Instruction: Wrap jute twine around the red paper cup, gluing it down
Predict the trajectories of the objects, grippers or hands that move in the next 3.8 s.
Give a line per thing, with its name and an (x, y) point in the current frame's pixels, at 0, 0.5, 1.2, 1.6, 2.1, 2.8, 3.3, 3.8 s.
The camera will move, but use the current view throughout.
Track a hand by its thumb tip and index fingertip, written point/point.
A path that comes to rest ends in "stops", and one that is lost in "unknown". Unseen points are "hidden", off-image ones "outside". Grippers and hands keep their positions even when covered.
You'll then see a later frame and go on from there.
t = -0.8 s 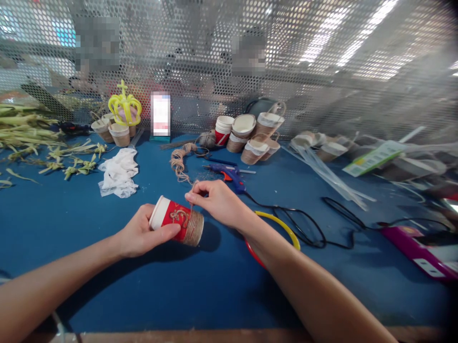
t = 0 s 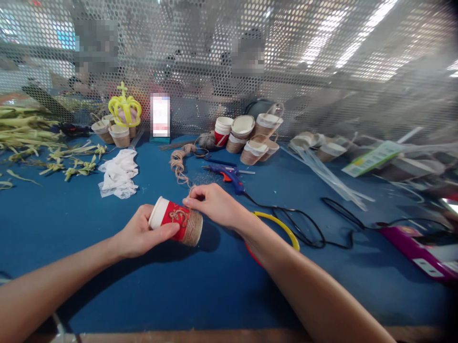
red paper cup: (176, 222) (171, 207) (170, 215) (174, 215) (176, 226) (174, 216) (171, 209) (167, 209)
blue hot glue gun: (228, 175) (228, 175) (228, 175) (228, 175) (228, 175) (229, 171) (234, 191) (220, 216)
left hand: (178, 226)/(172, 235) (174, 207)/(179, 207) (173, 197)/(178, 204) (180, 212)/(180, 215) (182, 213)/(174, 228) (178, 206)/(170, 221) (173, 199)/(172, 212) (172, 196)/(178, 206)
right hand: (184, 201)/(192, 210) (190, 180)/(194, 202) (187, 227)/(188, 204) (191, 210)/(186, 199) (186, 212)/(172, 206) (231, 177)/(232, 174) (219, 205)/(221, 211) (212, 224)/(216, 226)

